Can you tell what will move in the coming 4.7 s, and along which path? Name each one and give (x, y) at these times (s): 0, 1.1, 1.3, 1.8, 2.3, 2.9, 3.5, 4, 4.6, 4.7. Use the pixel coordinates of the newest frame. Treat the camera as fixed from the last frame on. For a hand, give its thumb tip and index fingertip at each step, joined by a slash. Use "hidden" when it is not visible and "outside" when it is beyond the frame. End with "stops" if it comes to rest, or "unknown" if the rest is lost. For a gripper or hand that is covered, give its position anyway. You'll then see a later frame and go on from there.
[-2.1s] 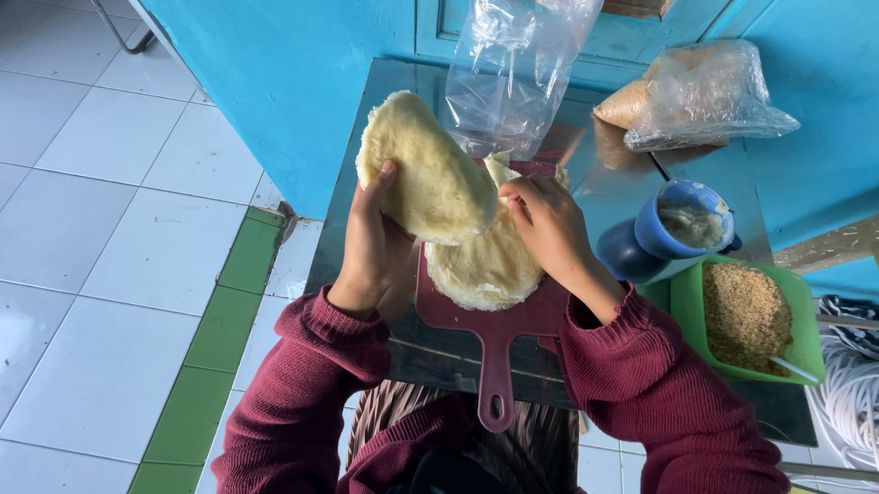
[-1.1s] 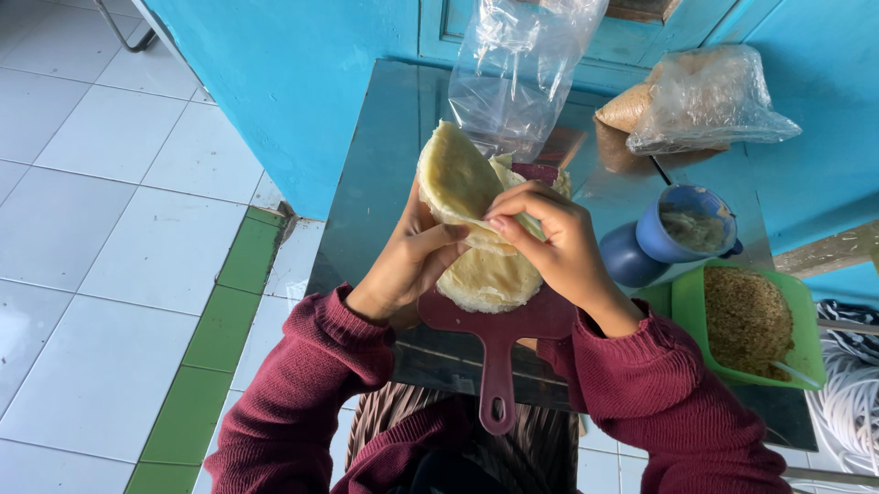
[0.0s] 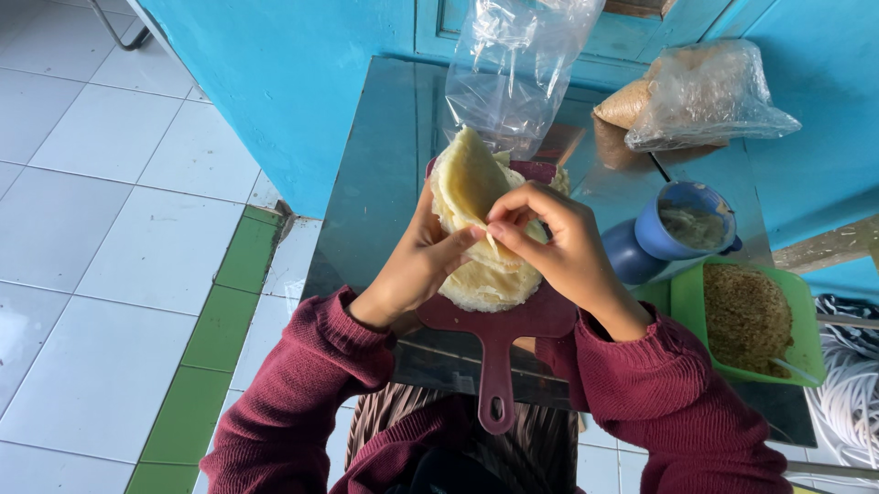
stack of thin pale wrappers: (464, 185) (464, 198) (464, 201) (467, 210) (484, 217) (408, 205) (380, 186) (387, 192) (399, 188) (411, 181)
thin round pale wrapper: hidden (493, 216) (496, 212) (503, 214) (531, 184) (559, 193) (495, 166) (487, 246) (485, 275) (485, 275)
left hand: (476, 230)/(461, 160) (467, 229)/(463, 165) (474, 224)/(466, 157) (479, 208)/(475, 167) (472, 214)/(473, 171) (363, 186)/(382, 147) (337, 174)/(348, 129) (344, 180)/(356, 139) (362, 175)/(370, 134) (377, 170)/(379, 133)
right hand: (491, 231)/(496, 221) (520, 213)/(518, 209) (515, 212)/(512, 207) (501, 186)/(499, 186) (567, 133)/(555, 131) (575, 113)/(558, 107) (501, 174)/(491, 160) (467, 286)/(483, 276) (490, 217)/(483, 209) (459, 253)/(453, 211)

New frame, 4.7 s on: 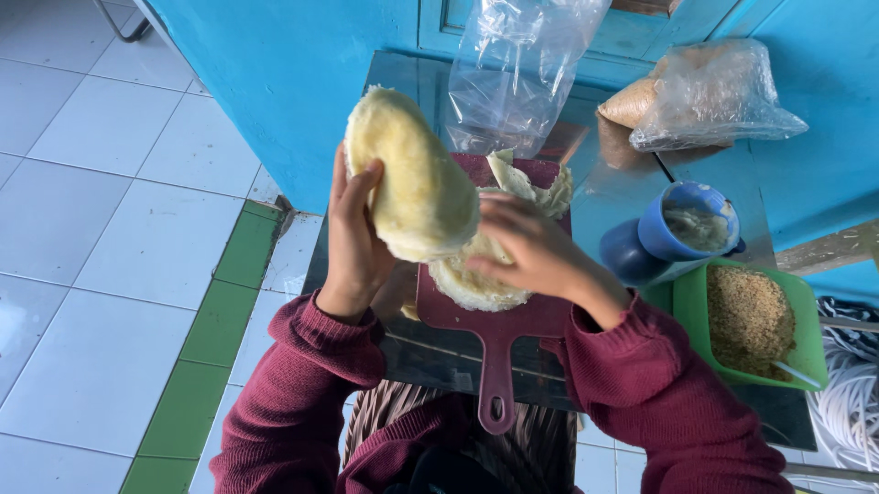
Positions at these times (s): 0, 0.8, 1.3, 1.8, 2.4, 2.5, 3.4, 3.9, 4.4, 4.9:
stack of thin pale wrappers: (409, 176) (448, 170) (459, 181) (463, 185) (463, 182) (463, 183) (468, 185) (464, 192) (464, 195) (468, 209)
left hand: (374, 163)/(377, 125) (425, 177)/(424, 131) (434, 211)/(443, 143) (479, 244)/(450, 153) (476, 231)/(448, 159) (476, 233)/(448, 160) (479, 236)/(459, 163) (470, 241)/(459, 169) (471, 246)/(459, 171) (473, 243)/(467, 172)
right hand: (458, 252)/(453, 209) (479, 242)/(486, 221) (486, 225)/(488, 215) (493, 218)/(491, 214) (486, 233)/(488, 213) (487, 236)/(490, 209) (491, 230)/(500, 201) (504, 224)/(503, 211) (494, 229)/(496, 207) (512, 210)/(501, 194)

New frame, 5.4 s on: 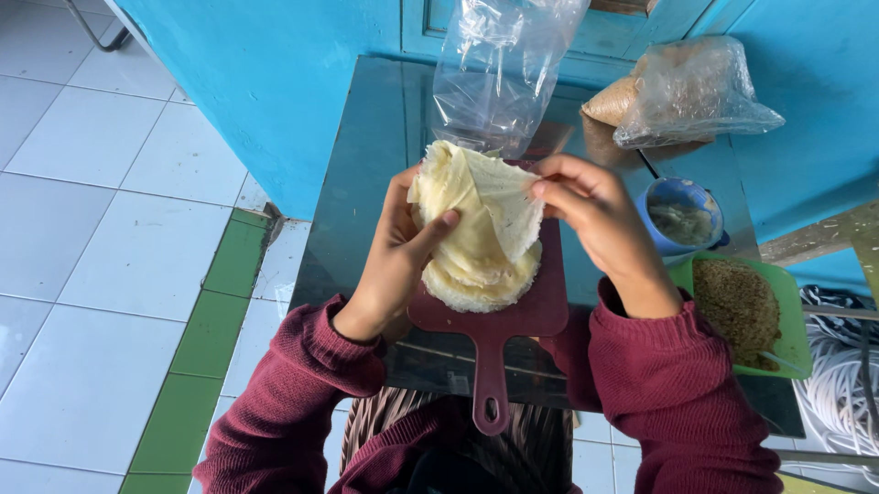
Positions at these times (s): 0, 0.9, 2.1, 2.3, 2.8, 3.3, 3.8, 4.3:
stack of thin pale wrappers: (459, 220) (476, 222) (340, 194) (342, 195) (359, 203) (367, 206) (379, 203) (440, 194)
thin round pale wrapper: (510, 203) (548, 188) (539, 203) (482, 160) (475, 235) (474, 240) (475, 248) (476, 281)
left hand: (451, 214)/(440, 169) (453, 236)/(452, 172) (300, 165)/(327, 135) (306, 170)/(334, 134) (326, 180)/(351, 138) (335, 187)/(362, 146) (339, 164)/(368, 133) (428, 206)/(404, 147)
right hand: (535, 184)/(525, 176) (562, 134)/(580, 139) (557, 116)/(545, 126) (479, 179)/(477, 171) (451, 267)/(450, 254) (462, 284)/(465, 268) (517, 219)/(527, 209) (496, 217)/(501, 194)

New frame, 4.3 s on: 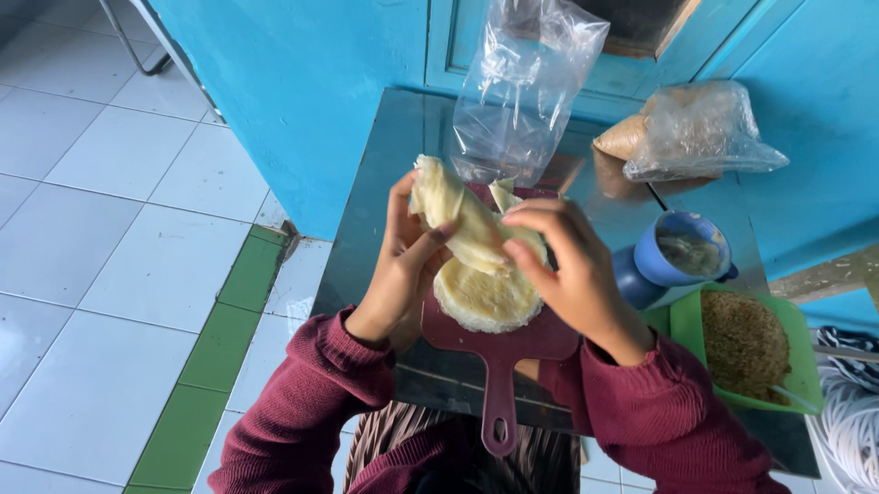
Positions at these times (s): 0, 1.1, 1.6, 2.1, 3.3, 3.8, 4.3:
stack of thin pale wrappers: (460, 217) (463, 242) (404, 236) (397, 233) (399, 235) (404, 239) (406, 237)
thin round pale wrapper: hidden (539, 247) (553, 220) (508, 238) (495, 254) (492, 263) (492, 266)
left hand: (448, 227)/(429, 173) (452, 234)/(438, 184) (372, 201)/(382, 160) (357, 192)/(376, 158) (368, 197)/(382, 160) (377, 205)/(388, 168) (377, 199)/(393, 168)
right hand: (512, 240)/(518, 219) (527, 199)/(521, 182) (583, 182)/(558, 148) (466, 281)/(449, 257) (480, 313)/(479, 296) (528, 298)/(522, 286) (535, 293)/(537, 290)

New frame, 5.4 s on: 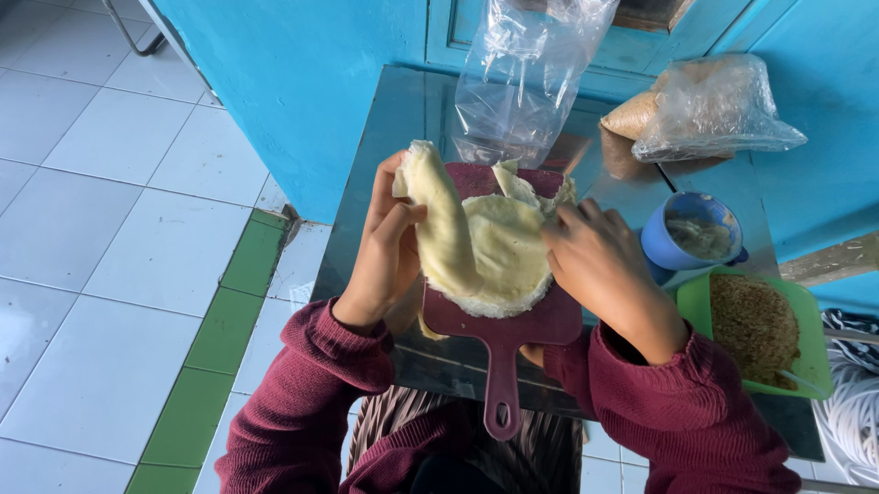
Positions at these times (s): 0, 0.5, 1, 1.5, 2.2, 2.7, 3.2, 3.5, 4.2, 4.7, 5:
stack of thin pale wrappers: (438, 220) (476, 201) (503, 235) (525, 270) (497, 283) (489, 289) (487, 290) (487, 292) (484, 294) (488, 287) (487, 284)
left hand: (419, 209)/(416, 151) (440, 225)/(455, 173) (466, 226)/(418, 173) (490, 265)/(497, 245) (496, 267)/(510, 257) (491, 274)/(511, 256) (486, 269)/(506, 255) (488, 269)/(506, 264) (484, 271)/(503, 262) (487, 266)/(507, 256) (487, 262)/(509, 247)
right hand: (551, 246)/(551, 238) (516, 239)/(517, 206) (539, 233)/(529, 189) (547, 231)/(526, 216) (559, 237)/(556, 226) (528, 252)/(531, 233) (541, 233)/(538, 219) (542, 241)/(541, 233) (534, 248)/(534, 233) (553, 226)/(551, 200) (530, 236)/(548, 229)

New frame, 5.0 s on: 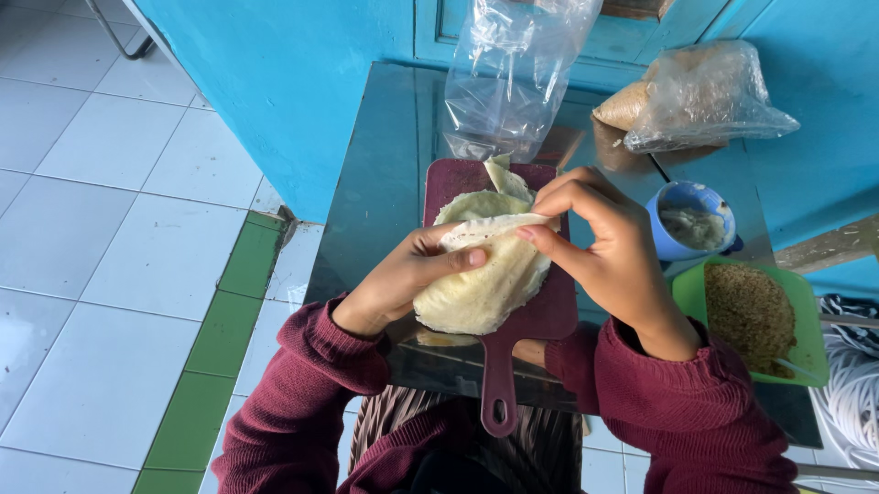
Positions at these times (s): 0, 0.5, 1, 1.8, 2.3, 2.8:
stack of thin pale wrappers: (481, 279) (441, 248) (394, 190) (393, 195) (398, 198) (402, 202)
thin round pale wrapper: (515, 226) (570, 219) (499, 218) (492, 234) stops
left hand: (481, 256)/(503, 241) (440, 212)/(460, 172) (354, 163)/(362, 123) (369, 166)/(378, 127) (380, 168)/(388, 131) (382, 172)/(394, 136)
right hand: (523, 229)/(540, 221) (616, 169)/(611, 156) (468, 223)/(473, 209) (470, 259)/(469, 247) (480, 288)/(465, 275) (479, 290)/(487, 280)

